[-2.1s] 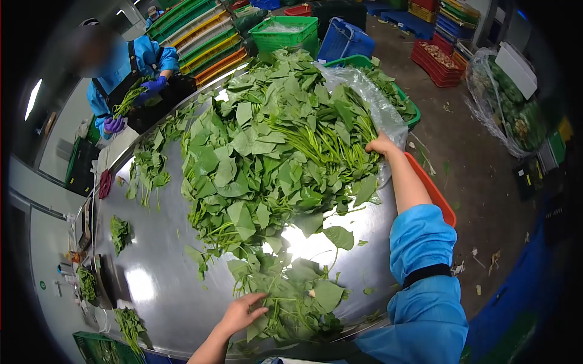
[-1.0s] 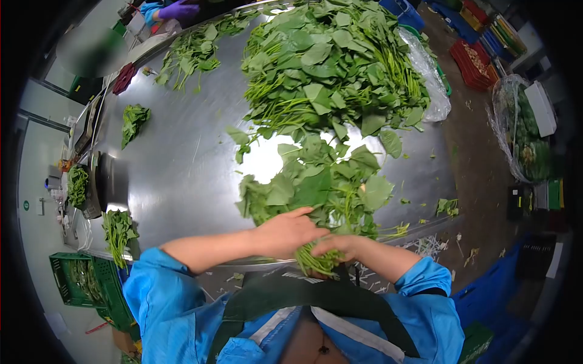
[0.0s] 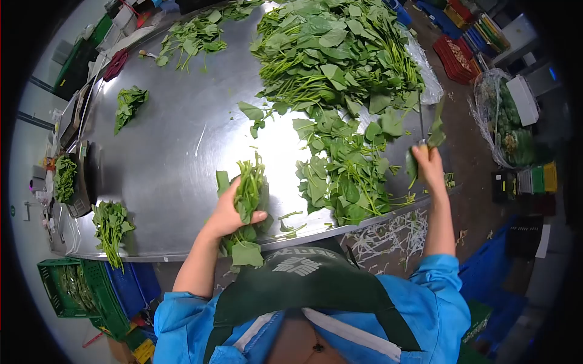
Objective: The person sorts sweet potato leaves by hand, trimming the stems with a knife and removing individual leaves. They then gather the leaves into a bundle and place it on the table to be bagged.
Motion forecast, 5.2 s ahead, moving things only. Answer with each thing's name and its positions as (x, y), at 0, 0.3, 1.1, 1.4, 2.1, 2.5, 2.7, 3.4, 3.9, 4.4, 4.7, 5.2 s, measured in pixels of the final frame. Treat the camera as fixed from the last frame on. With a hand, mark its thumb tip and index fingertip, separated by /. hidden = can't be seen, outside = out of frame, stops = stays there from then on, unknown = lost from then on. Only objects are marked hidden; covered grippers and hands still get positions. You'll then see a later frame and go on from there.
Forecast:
bunch of sweet potato leaves: (243, 209) (254, 218) (270, 222) (272, 221) (210, 193) (205, 194) (199, 191) (286, 219) (286, 210) (262, 222) (269, 231) (286, 233)
knife with wooden handle: (423, 141) (373, 181) (319, 194) (319, 194) (320, 193) (321, 193) (334, 187) (365, 173) stops
left hand: (266, 215)/(256, 176) (282, 217)/(272, 187) (306, 224)/(301, 196) (302, 232)/(299, 200) (246, 199)/(253, 182) (249, 200)/(254, 183) (238, 198)/(240, 181) (270, 228)/(281, 223) (291, 221)/(287, 213) (258, 249)/(258, 232) (266, 255)/(270, 238) (273, 270)/(278, 250)
right hand: (414, 147)/(416, 146) (360, 193)/(367, 174) (338, 212)/(336, 197) (343, 200)/(341, 189) (357, 176)/(359, 168) (328, 210)/(326, 198) (357, 181)/(365, 172) (293, 242)/(286, 218) (287, 213)/(289, 207) (271, 246)/(268, 240) (291, 234)/(292, 218) (403, 140)/(398, 137)

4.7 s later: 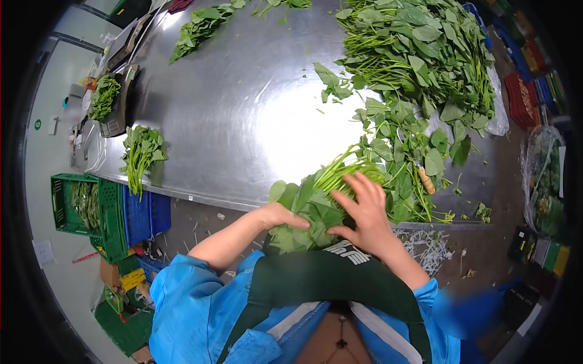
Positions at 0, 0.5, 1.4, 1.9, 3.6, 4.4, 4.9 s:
bunch of sweet potato leaves: (319, 202) (332, 209) (324, 213) (311, 225) (321, 213) (311, 204) (299, 198)
left hand: (304, 225)/(312, 209) (306, 243)/(317, 224) (302, 239)/(313, 221) (302, 214)/(321, 214) (300, 240)/(314, 217) (281, 222)/(305, 205) (271, 227)/(299, 197)
right hand: (344, 213)/(353, 196) (476, 160)/(474, 154) (429, 146)/(438, 127) (335, 230)/(332, 214) (473, 142)/(480, 135) (385, 205)/(378, 197) (337, 215)/(338, 188)

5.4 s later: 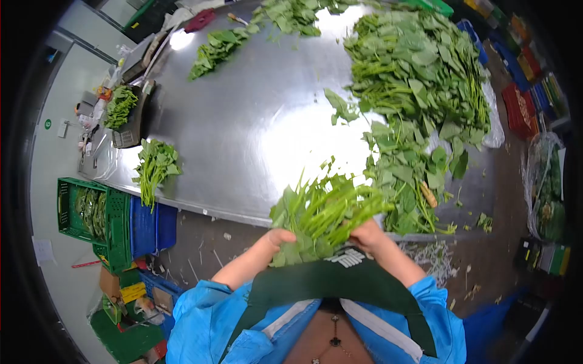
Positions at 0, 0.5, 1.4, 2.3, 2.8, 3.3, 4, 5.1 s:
bunch of sweet potato leaves: (323, 217) (328, 218) (337, 214) (334, 217) (335, 229) (331, 229) (330, 219) hidden
left hand: (293, 238)/(317, 212) (301, 241)/(321, 217) (310, 242)/(327, 224) unknown
right hand: (339, 226)/(333, 206) (351, 232)/(350, 219) (367, 231)/(368, 211) (382, 216)/(382, 206) (380, 220)/(367, 221) (508, 204)/(497, 207) (367, 245)/(361, 218) (418, 207)/(408, 203)

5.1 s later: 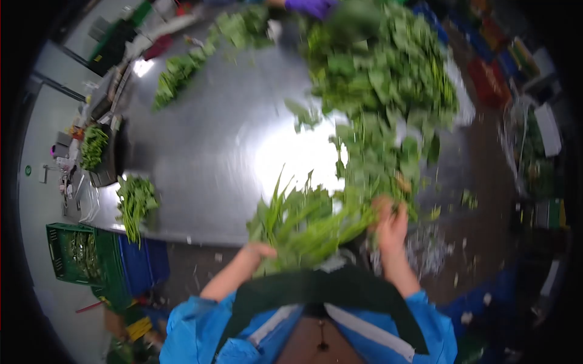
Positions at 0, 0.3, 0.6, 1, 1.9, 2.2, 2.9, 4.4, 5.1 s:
bunch of sweet potato leaves: hidden hidden hidden (313, 234) (322, 238) (323, 237) (323, 236) (308, 200) (282, 203)
right hand: (392, 203)/(382, 201) (486, 195)/(483, 192) (368, 237)/(355, 203) (395, 236)/(389, 242) (390, 199)/(385, 194) (432, 164)/(439, 149) (430, 175)/(432, 155) (325, 220)/(317, 219) (327, 218)/(319, 220)

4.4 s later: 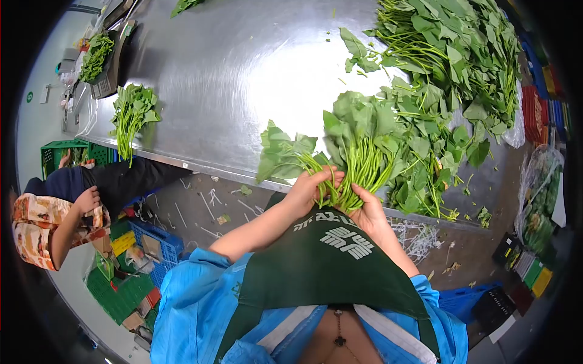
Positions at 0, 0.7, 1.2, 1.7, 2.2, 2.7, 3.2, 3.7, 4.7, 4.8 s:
bunch of sweet potato leaves: (342, 155) (308, 149) (308, 150) (310, 147) (301, 155) (325, 171) (315, 148) (307, 133) (339, 210) (339, 211)
smaller bunch of sweet potato leaves: hidden (372, 156) (378, 160) (378, 151) (400, 162) stops
left hand: (329, 170)/(334, 167) (332, 177)/(338, 174) (332, 179)/(335, 176) (340, 196)/(341, 183) (332, 203)/(335, 195) (344, 220)/(344, 193) (342, 200)/(343, 185) (326, 175)/(331, 165) (321, 188)/(324, 171) (320, 188)/(323, 172)
right hand: (354, 185)/(344, 179) (357, 183)/(345, 181) (362, 188)/(358, 185) (341, 186)/(348, 180) (384, 203)/(394, 190) (352, 185)/(360, 174) (355, 216)/(363, 211) (371, 217)/(378, 206) (398, 215)/(411, 206) (405, 205)/(420, 195)

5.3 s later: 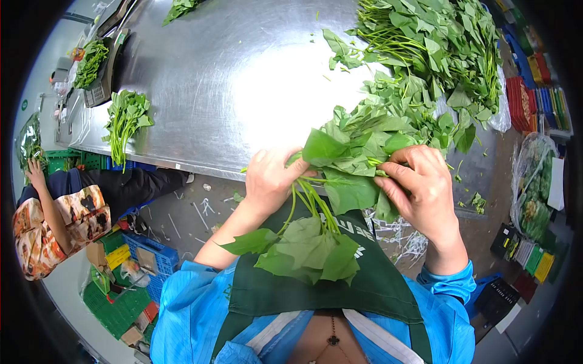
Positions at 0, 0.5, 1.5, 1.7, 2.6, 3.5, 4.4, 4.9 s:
bunch of sweet potato leaves: (330, 187) (332, 185) (323, 135) (312, 147) (321, 153) (298, 138) (284, 143) (263, 133)
smaller bunch of sweet potato leaves: (390, 151) (390, 151) (390, 151) (390, 151) (406, 157) (397, 135) (366, 131) (366, 131)
left hand: (311, 171)/(308, 157) (306, 172)/(310, 154) (341, 171)/(339, 162) (350, 171)/(344, 164) (349, 176)/(347, 170) (332, 174)/(333, 163) (308, 152)/(314, 150) (290, 139)/(290, 136)
right hand: (385, 183)/(389, 168) (463, 166)/(450, 172) (399, 200)/(403, 194) (391, 192)/(396, 194) (392, 184)/(386, 179) (383, 175)/(378, 175) (386, 169)/(379, 162) (348, 183)/(354, 179)

